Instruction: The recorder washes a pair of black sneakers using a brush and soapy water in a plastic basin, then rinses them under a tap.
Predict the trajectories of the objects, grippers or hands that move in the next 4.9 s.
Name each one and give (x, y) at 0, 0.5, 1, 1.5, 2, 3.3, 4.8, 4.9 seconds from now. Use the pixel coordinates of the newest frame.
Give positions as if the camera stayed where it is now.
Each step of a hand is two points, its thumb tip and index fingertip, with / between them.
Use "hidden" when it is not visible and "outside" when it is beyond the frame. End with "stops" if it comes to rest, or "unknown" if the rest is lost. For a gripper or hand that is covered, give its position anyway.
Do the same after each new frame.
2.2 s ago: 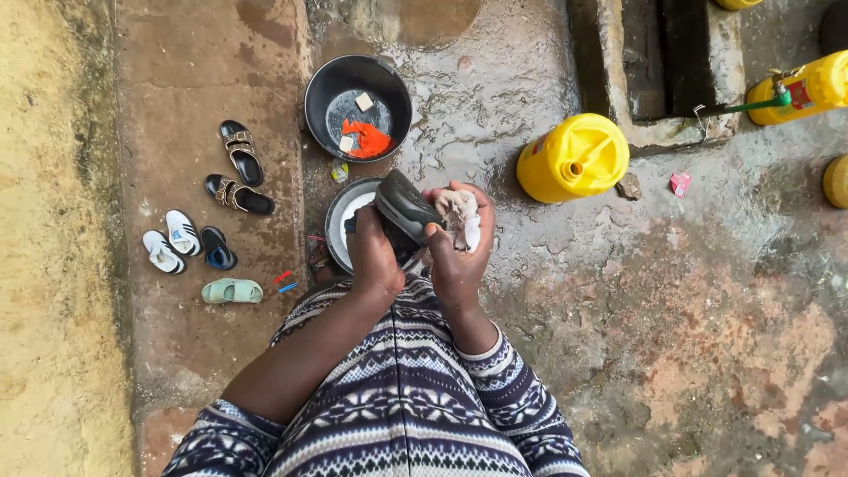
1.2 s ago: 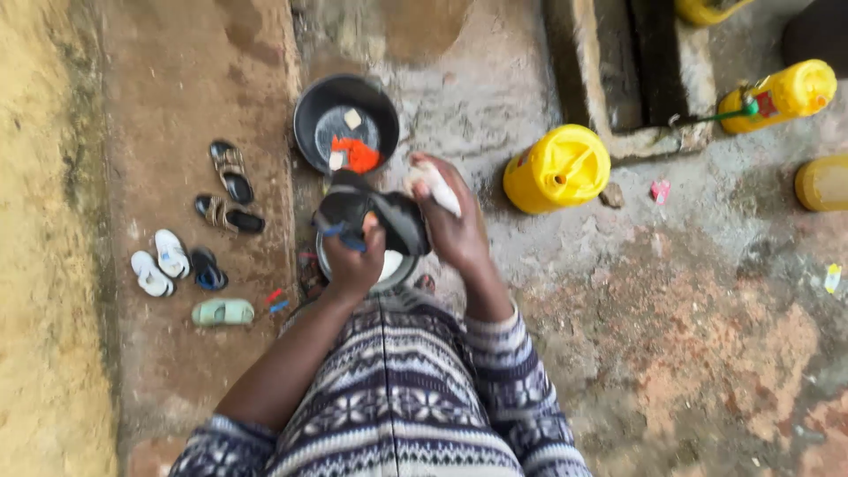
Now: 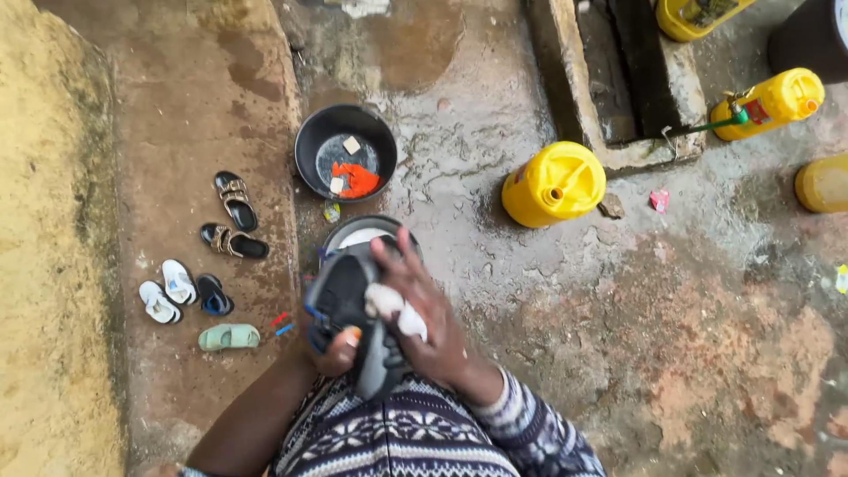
black sneaker with blue lining: (355, 318) (381, 333) (410, 341) (352, 313) (292, 284) (307, 289) stops
white washing cloth: (395, 309) (380, 275) (353, 285) (396, 334) (326, 321) (409, 278) (398, 273) (394, 277)
left hand: (365, 326)/(361, 258) (391, 360)/(370, 349) (402, 342)/(382, 323) (345, 320)/(327, 304) (289, 290)/(294, 293) (397, 248)/(410, 257) (394, 270)/(391, 277) (399, 276)/(400, 283)
right hand: (384, 304)/(372, 279) (361, 278)/(350, 253) (337, 271)/(312, 291) (375, 306)/(361, 321) (325, 306)/(328, 313) (426, 275)/(421, 266) (408, 276)/(408, 265) (403, 298)/(400, 285)

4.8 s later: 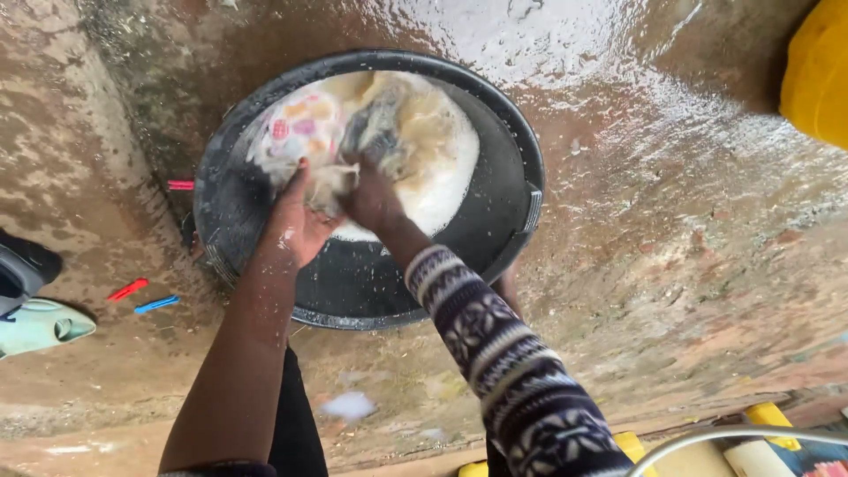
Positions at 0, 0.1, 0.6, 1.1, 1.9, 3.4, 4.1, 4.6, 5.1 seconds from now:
white washing cloth: (318, 166) (307, 183) (407, 288) (329, 331) (261, 250) (115, 310) (85, 205) (2, 287) hidden
dark plastic basin: (368, 188) (368, 188) (368, 188) (368, 188) (368, 188) (217, 246) (245, 295) (210, 413) hidden
grey scrubbing brush: (371, 130) hidden hidden hidden hidden (370, 244) (396, 284) (420, 342) (408, 266)
left hand: (305, 164)/(302, 167) (320, 179)/(324, 184) (360, 278)/(411, 230) (330, 326)/(361, 294) (274, 256)/(265, 252) (155, 315)/(149, 300) (90, 227)/(87, 222) (14, 277)/(33, 288) unknown
right hand: (345, 178)/(345, 144) (326, 252)/(320, 216) (447, 266)/(379, 217) (307, 331)/(252, 301) (346, 185)/(384, 207) (365, 250)/(405, 208) (383, 273)/(375, 257) (368, 279)/(376, 286) (332, 170)/(363, 130)

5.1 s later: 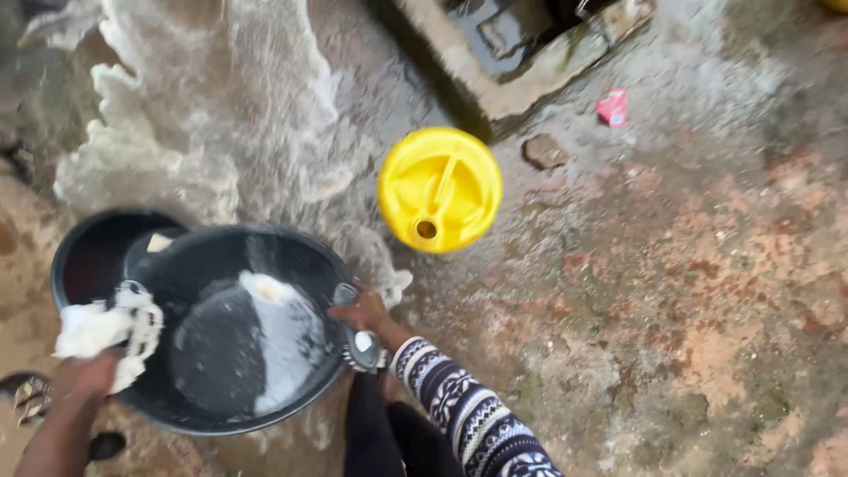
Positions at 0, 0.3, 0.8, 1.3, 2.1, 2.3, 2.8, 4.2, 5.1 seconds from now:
white washing cloth: (109, 331) (116, 254) (334, 111) outside (406, 137) (415, 128) (427, 146) (445, 156) (453, 161)
dark plastic basin: (236, 329) (236, 183) (439, 92) (480, 45) (477, 95) (488, 76) (490, 97) (490, 105) (494, 108)
grey scrubbing brush: (356, 331) (396, 205) (533, 133) (518, 140) (523, 38) stops
brass tap handle: hidden outside outside outside outside outside outside (605, 54) (612, 74)
left hand: (122, 352)/(120, 364) (153, 272)/(155, 259) (357, 125)/(347, 120) outside (429, 150)/(425, 156) (439, 141)/(429, 131) (453, 150)/(437, 145) (472, 160)/(443, 153) (477, 163)/(451, 161)
right hand: (335, 314)/(349, 294) (373, 205)/(402, 156) (510, 124)/(534, 114) (499, 119)/(493, 121) (613, 62)/(625, 61) (602, 68)/(594, 63) (580, 84)/(571, 79) (600, 77)/(587, 70) (620, 64)/(614, 55)

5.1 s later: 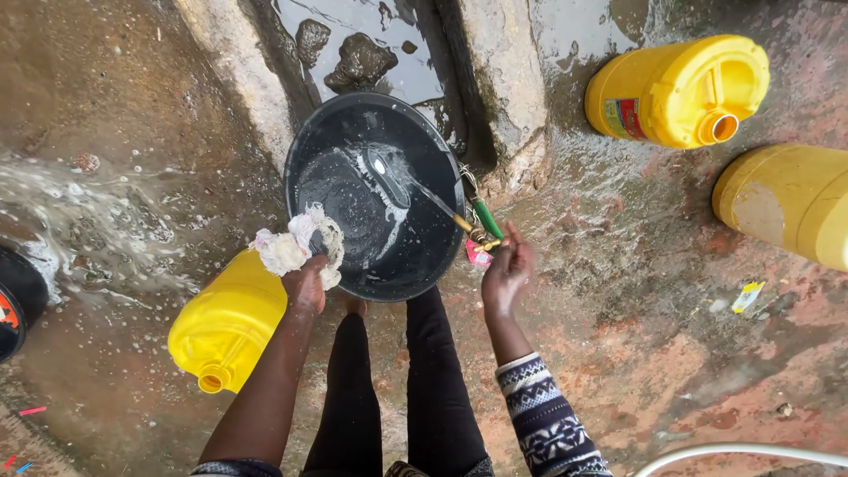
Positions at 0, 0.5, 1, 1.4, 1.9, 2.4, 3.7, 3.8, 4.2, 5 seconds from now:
white washing cloth: (298, 246) (300, 251) (291, 268) (308, 220) (411, 149) (390, 137) (357, 167) (348, 158) (370, 173) (413, 147)
dark plastic basin: (375, 197) (377, 205) (370, 215) (363, 192) (359, 186) stops
brass tap handle: (493, 244) (519, 271) stops
left hand: (324, 261)/(301, 241) (326, 265)/(305, 243) (308, 277)/(313, 270) (325, 220)/(320, 209) (413, 141)/(414, 151) (374, 109)/(377, 115) (376, 162)/(369, 154) (378, 160)/(373, 154) (394, 199)/(394, 202) (389, 118)/(429, 136)
right hand: (503, 242)/(499, 229) (496, 244)/(486, 230) (420, 251)/(437, 229) (413, 224)/(434, 205) (445, 151)/(425, 142) (420, 127)/(407, 117) (373, 176)/(371, 164) (361, 162)/(362, 144) (363, 159)/(349, 131) (424, 113)/(400, 106)

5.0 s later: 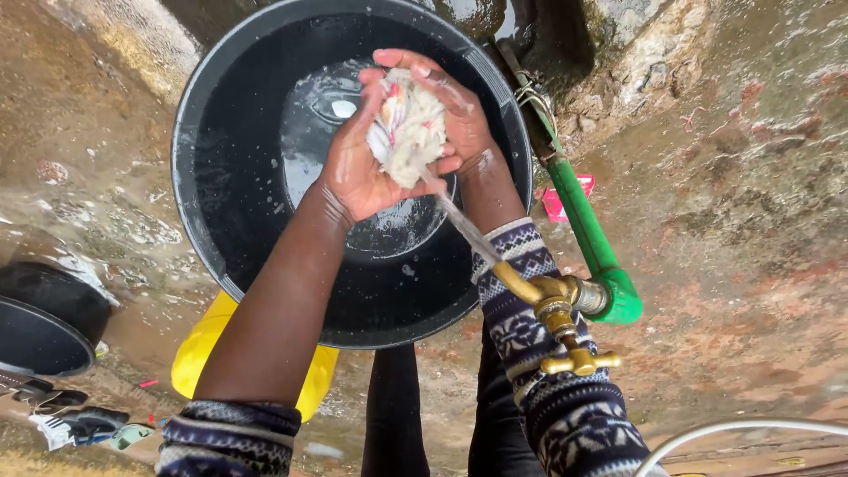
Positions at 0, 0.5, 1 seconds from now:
white washing cloth: (407, 129) (386, 114) (410, 166)
left hand: (359, 85)/(435, 105) (381, 101)/(405, 104) (409, 190)/(401, 189)
right hand: (420, 70)/(383, 56) (365, 70)/(336, 63) (418, 123)/(407, 135)

